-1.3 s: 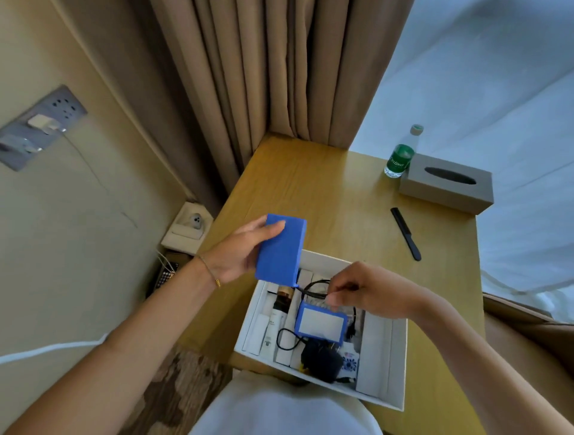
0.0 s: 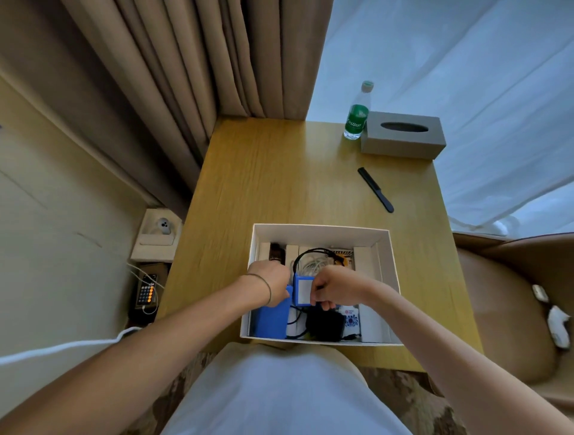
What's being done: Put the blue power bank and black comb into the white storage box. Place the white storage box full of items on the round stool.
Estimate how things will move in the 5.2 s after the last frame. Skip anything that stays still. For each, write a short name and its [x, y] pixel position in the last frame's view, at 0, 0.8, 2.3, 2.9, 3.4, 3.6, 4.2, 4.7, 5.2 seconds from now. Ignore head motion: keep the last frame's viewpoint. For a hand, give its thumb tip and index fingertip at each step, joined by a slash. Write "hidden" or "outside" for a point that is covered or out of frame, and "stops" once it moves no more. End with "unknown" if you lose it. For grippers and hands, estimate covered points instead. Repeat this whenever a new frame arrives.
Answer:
blue power bank: [271, 316] [271, 310] [271, 310] [271, 310] [271, 310] [271, 310] [271, 310] [268, 289] [284, 297]
black comb: [376, 189] [376, 189] [367, 179] [315, 260] [315, 261] [322, 257] [322, 257] [330, 245] [367, 286]
white storage box: [321, 285] [321, 285] [321, 285] [321, 285] [321, 285] [321, 285] [323, 287] [323, 280] [338, 315]
left hand: [287, 288]/[276, 284] [268, 214]/[266, 214] [265, 217]/[269, 234] [264, 218]/[265, 235] [262, 220]/[262, 219] [251, 240]/[249, 237] [252, 270]/[249, 288] [256, 249]/[249, 265] [285, 251]/[268, 261]
right hand: [315, 294]/[314, 304] [375, 197]/[367, 197] [384, 193]/[380, 193] [336, 257]/[329, 257] [339, 255]/[333, 246] [362, 251]/[359, 257] [389, 283]/[403, 301] [396, 284]/[400, 308] [427, 373]/[416, 405]

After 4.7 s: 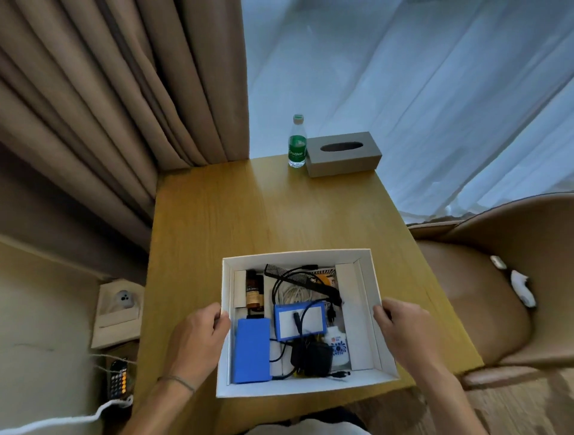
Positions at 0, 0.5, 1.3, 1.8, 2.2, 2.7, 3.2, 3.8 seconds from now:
blue power bank: [252, 350] [270, 355] outside outside hidden hidden hidden hidden
black comb: [303, 282] [350, 316] outside hidden hidden hidden hidden hidden
white storage box: [305, 323] [330, 359] outside hidden hidden hidden hidden hidden
left hand: [229, 312]/[224, 333] [259, 306]/[244, 325] outside unknown
right hand: [375, 305]/[386, 330] [430, 394]/[430, 434] outside unknown

